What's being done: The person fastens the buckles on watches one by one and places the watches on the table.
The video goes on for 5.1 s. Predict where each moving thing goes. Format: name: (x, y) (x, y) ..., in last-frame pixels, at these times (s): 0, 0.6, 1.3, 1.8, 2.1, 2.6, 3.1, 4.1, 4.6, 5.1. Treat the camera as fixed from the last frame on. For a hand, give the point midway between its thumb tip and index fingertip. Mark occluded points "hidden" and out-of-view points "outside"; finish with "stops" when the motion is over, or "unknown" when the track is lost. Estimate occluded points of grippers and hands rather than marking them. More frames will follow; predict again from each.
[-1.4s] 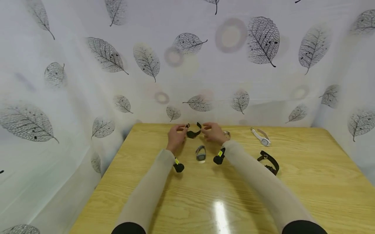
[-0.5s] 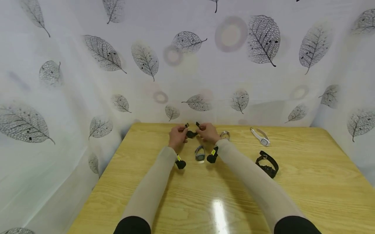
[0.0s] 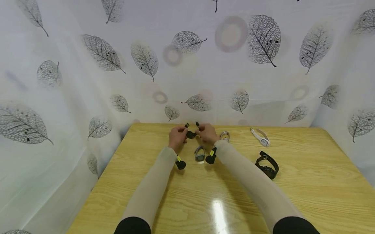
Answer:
small black wristwatch: (191, 135) (191, 135) (193, 133) (198, 132) (199, 133) (201, 139) (202, 144) (203, 149) stops
left hand: (187, 129) (187, 129) (188, 128) (193, 126) (193, 128) (195, 134) (194, 137) stops
right hand: (197, 133) (196, 130) (199, 126) (202, 123) (205, 124) (209, 127) (210, 131) (209, 137) stops

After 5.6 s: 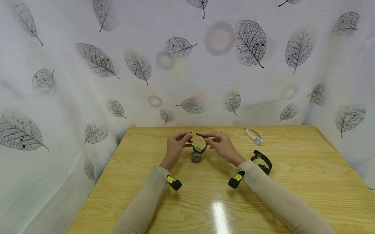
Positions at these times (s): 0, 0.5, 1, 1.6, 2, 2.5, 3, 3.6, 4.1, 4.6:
left hand: (191, 133) (194, 135) (195, 136) (198, 139) (197, 138) (194, 137) (195, 139) (196, 141) stops
right hand: (204, 138) (202, 137) (202, 138) (200, 139) (200, 139) (201, 141) (200, 142) (198, 142) stops

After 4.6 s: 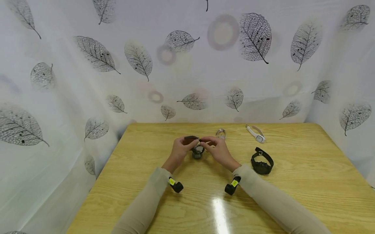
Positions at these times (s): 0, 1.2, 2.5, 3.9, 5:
small black wristwatch: (197, 147) (198, 146) (193, 140) (202, 139) (203, 141)
right hand: (200, 142) (201, 144) (194, 137) (206, 132) (206, 133)

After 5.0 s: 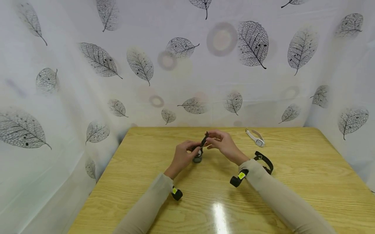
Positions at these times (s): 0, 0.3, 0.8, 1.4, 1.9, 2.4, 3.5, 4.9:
small black wristwatch: (203, 144) (201, 146) (198, 147) (199, 146) (199, 145) (198, 145) (197, 144) (195, 147)
left hand: (201, 146) (199, 146) (198, 144) (195, 144) (194, 145) (193, 143) stops
right hand: (206, 137) (206, 136) (202, 139) (203, 137) (204, 136) (201, 140) (198, 142) (199, 144)

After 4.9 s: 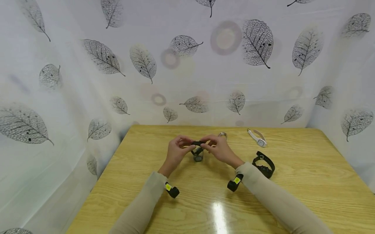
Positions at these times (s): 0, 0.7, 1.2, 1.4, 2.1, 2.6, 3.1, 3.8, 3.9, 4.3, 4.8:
small black wristwatch: (197, 146) (198, 146) (197, 148) (198, 148) (196, 141) (196, 141) (196, 141) (195, 142) (195, 142) (195, 138) (193, 135)
left hand: (193, 143) (193, 144) (193, 145) (194, 145) (189, 136) (188, 137) (190, 137) (191, 140) (191, 139) (190, 136) (189, 133)
right hand: (201, 143) (200, 143) (198, 145) (198, 145) (200, 136) (201, 136) (200, 137) (199, 139) (199, 139) (197, 135) (196, 132)

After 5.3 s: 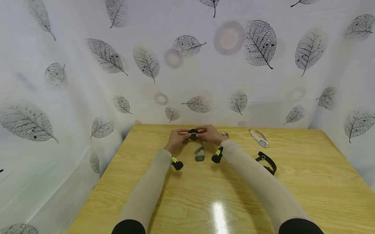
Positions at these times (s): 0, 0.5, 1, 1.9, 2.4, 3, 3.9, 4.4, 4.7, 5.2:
left hand: (190, 133) (189, 134) (190, 134) (187, 130) (189, 128) (189, 130) (203, 130) (232, 128) (240, 127) (249, 129)
right hand: (195, 132) (195, 133) (195, 133) (199, 127) (219, 125) (256, 131) (265, 132) (267, 129) (266, 129) (267, 132)

